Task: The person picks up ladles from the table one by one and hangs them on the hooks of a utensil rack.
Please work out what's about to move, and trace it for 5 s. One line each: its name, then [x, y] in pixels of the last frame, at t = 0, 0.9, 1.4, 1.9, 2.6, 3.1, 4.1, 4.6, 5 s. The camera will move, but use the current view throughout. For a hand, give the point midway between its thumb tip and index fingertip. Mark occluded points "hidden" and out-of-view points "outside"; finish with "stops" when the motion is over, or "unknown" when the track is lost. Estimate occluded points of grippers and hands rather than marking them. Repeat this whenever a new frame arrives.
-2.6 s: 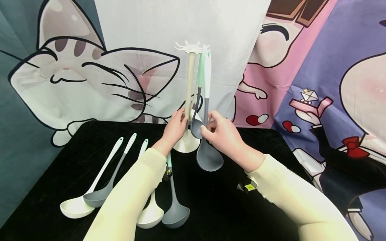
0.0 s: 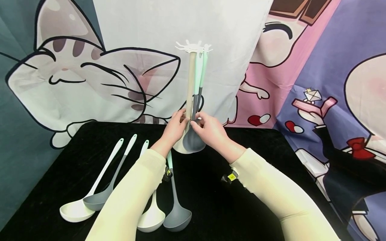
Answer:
gray ladle with mint handle: [195, 107] [207, 106] stops
right hand: [192, 122] [210, 143] [227, 158] [235, 160] [234, 162] [235, 160] stops

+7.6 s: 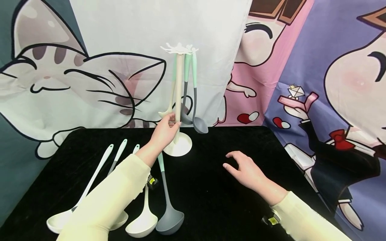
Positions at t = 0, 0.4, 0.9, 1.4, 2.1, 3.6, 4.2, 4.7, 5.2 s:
gray ladle with mint handle: [167, 193] [167, 193] [167, 193] [167, 193] [167, 193] [166, 193] [169, 191] [172, 189] [175, 177]
left hand: [177, 117] [169, 124] [149, 139] [137, 143] [132, 154] [130, 160] stops
right hand: [225, 161] [222, 161] [219, 160] [214, 160] [183, 182] [165, 196] [167, 196] [170, 193] [174, 183]

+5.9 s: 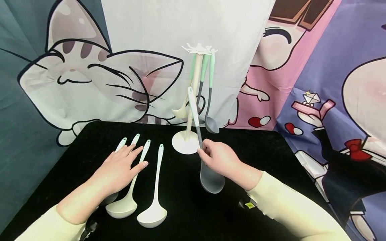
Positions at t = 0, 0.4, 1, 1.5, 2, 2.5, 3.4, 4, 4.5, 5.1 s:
gray ladle with mint handle: [201, 143] [214, 125] [220, 112] [218, 112] [217, 111] [213, 110] [208, 105] [200, 100] stops
right hand: [200, 153] [213, 140] [218, 125] [219, 124] [218, 122] [212, 122] [204, 120] [204, 130] [209, 143] [219, 148]

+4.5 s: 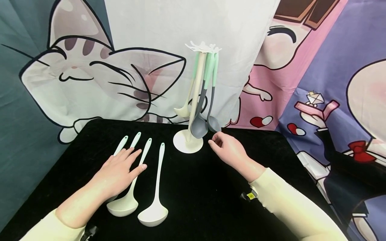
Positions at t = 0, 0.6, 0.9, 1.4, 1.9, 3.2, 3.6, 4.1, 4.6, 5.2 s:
white ladle with mint handle: [157, 186] [157, 186] [157, 186] [157, 186] [157, 186] [159, 186] [159, 186] [160, 185] [164, 185] [166, 178]
right hand: [211, 142] [221, 148] [225, 150] [226, 154] [227, 159] [227, 164] [227, 164] unknown

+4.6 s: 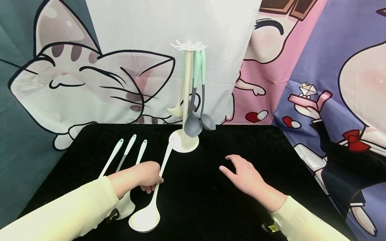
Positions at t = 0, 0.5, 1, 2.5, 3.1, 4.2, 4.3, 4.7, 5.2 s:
white ladle with mint handle: [157, 186] [159, 179] [157, 162] [155, 102] [155, 88] [156, 81] [156, 81] [157, 84] [164, 87]
left hand: [157, 183] [158, 178] [157, 163] [154, 99] [154, 83] [156, 78] [156, 79] [157, 81] [163, 85]

